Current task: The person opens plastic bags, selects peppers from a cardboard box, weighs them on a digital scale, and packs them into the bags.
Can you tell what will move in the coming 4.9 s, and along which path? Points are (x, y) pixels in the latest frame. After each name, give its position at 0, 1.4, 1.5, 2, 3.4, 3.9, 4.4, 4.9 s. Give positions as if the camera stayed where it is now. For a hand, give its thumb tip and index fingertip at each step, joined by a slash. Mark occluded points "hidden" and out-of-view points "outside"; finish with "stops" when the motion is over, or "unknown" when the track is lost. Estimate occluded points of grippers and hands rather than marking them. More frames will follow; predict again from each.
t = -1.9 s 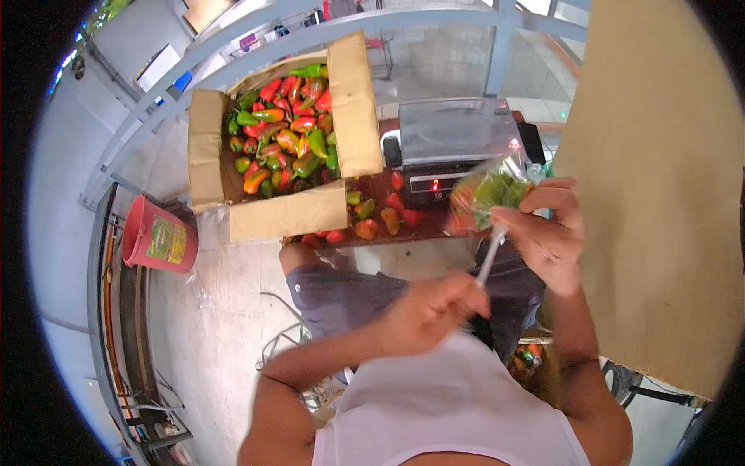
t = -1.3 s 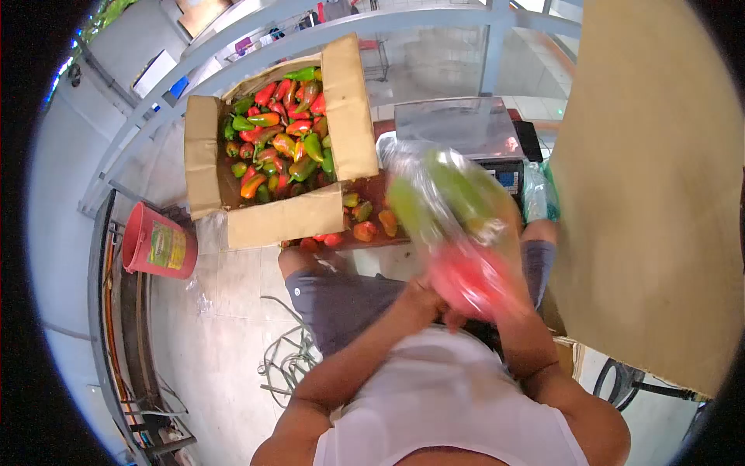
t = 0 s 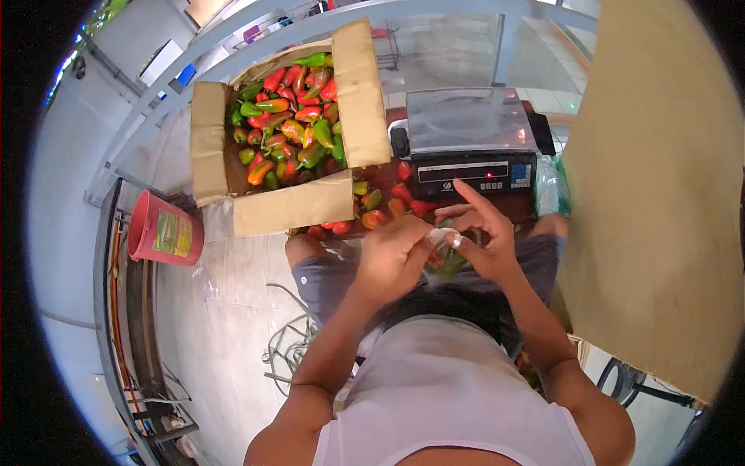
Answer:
filled clear bag of peppers: (445, 256) (471, 234) (463, 235) (569, 324) hidden hidden hidden hidden
left hand: (428, 238)/(430, 238) (466, 259)/(457, 234) (461, 248)/(446, 223) (496, 301)/(507, 267) (548, 214)/(552, 208) (548, 203)/(545, 202) (547, 206)/(545, 205) (553, 202)/(552, 201)
right hand: (451, 238)/(457, 183) (475, 251)/(475, 244) (472, 254)/(476, 248) (593, 317)/(567, 286) (550, 202)/(555, 187) (568, 223)/(567, 208) (565, 220)/(565, 206) (560, 210)/(563, 194)

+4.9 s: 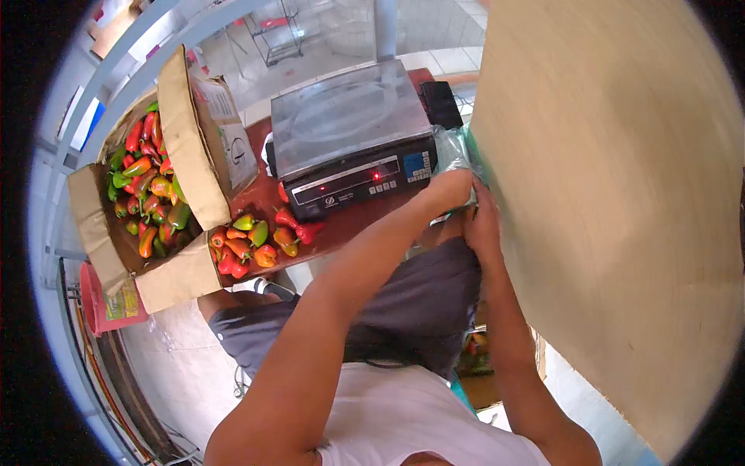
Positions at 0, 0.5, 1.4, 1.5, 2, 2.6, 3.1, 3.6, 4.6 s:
empty clear plastic bag: (456, 163) (418, 193) (282, 322) (272, 310) (266, 337) (281, 322) (285, 314) (295, 313) (262, 304)
left hand: (463, 190)/(464, 188) (360, 160)/(377, 167) (256, 354)/(270, 342) (264, 351)/(279, 342) (240, 309)/(240, 296) (248, 344)/(251, 328) (251, 337)/(257, 329) (270, 336)/(268, 336) (298, 350)/(284, 350)
right hand: (473, 201)/(475, 180) (445, 217)/(468, 184) (288, 290)/(284, 288) (268, 295)/(266, 295) (261, 320)/(266, 309) (298, 293)/(296, 283) (310, 287)/(305, 282) (317, 283)/(313, 277) (295, 346)/(306, 344)

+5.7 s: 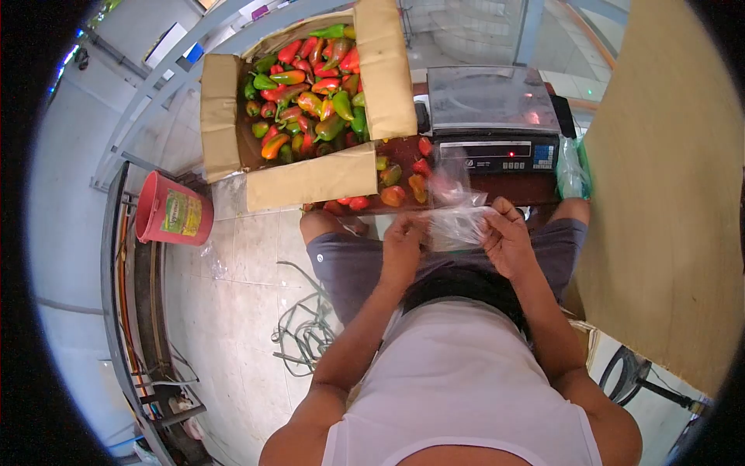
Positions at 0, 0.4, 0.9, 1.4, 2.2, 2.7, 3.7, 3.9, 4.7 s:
empty clear plastic bag: (454, 210) (467, 216) (460, 218) (467, 219) (490, 208) (531, 193) (526, 193) (525, 195) (512, 196)
dark green pepper: (329, 127) (329, 127) (329, 127) (329, 127) (329, 127) hidden hidden hidden (513, 102)
slim light green pepper: (342, 105) (342, 105) (342, 105) (342, 105) (342, 105) (342, 105) hidden hidden (525, 95)
left hand: (427, 220)/(426, 216) (443, 234)/(439, 224) (436, 220)/(432, 210) (445, 225)/(450, 225) (471, 236)/(462, 226) (346, 126)/(324, 95) (365, 129)/(355, 103) (366, 129)/(350, 108) (525, 104)/(512, 92)
right hand: (484, 218)/(493, 217) (480, 212)/(490, 196) (474, 221)/(473, 199) (491, 218)/(480, 195) (517, 212)/(508, 194) (549, 196)/(550, 183) (543, 196)/(545, 187) (544, 197)/(547, 186) (534, 196)/(533, 185)

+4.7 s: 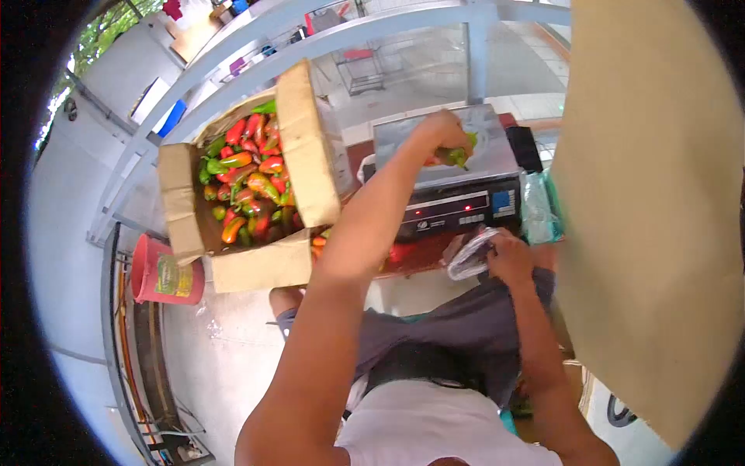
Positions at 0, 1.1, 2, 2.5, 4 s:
empty clear plastic bag: (470, 254) (465, 255) (469, 252) (466, 251) (470, 237)
dark green pepper: (454, 156) (444, 137) stops
orange and green pepper: (233, 228) (233, 228) hidden hidden (393, 115)
left hand: (469, 155)/(456, 142) (451, 141)/(440, 133) (267, 225)/(246, 215) (264, 143)/(266, 134) (397, 111)/(391, 99)
right hand: (494, 251)/(492, 238) (487, 251)/(483, 238) (489, 250)/(486, 238) (489, 250)/(484, 236) (478, 250)/(479, 232)

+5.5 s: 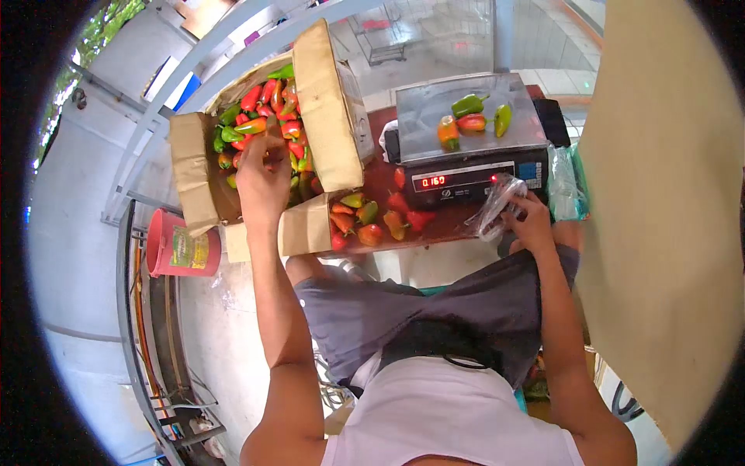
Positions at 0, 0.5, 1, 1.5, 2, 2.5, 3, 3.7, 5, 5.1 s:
small bright red pepper: hidden hidden hidden hidden (357, 82) (436, 116) hidden hidden hidden hidden
left hand: (283, 158)/(280, 143) (308, 139)/(309, 127) (279, 140)/(282, 131) (240, 185)/(240, 184) (357, 103)/(353, 78) (441, 111)/(428, 107) (455, 126)/(435, 109) (435, 109)/(432, 99) (268, 94)/(257, 87) (265, 97)/(256, 90)

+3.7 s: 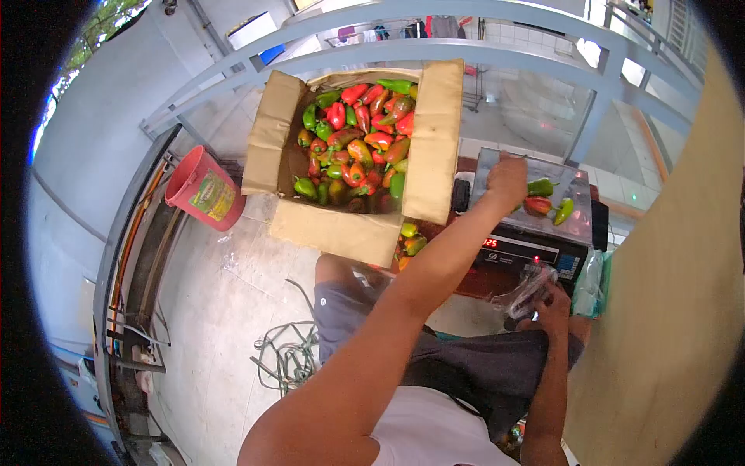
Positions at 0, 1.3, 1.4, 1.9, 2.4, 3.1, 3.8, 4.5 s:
long bright red pepper: hidden hidden hidden hidden hidden (530, 187) (515, 199) (515, 199)
small brownish red pepper: hidden hidden hidden hidden hidden (517, 180) (495, 177) (497, 190)
left hand: (515, 180)/(515, 170) (376, 99)/(368, 87) (373, 100)/(366, 89) (355, 97)/(346, 92) (390, 98)/(375, 96) (532, 191)/(515, 194) (500, 186)/(492, 167) (502, 191)/(494, 179)

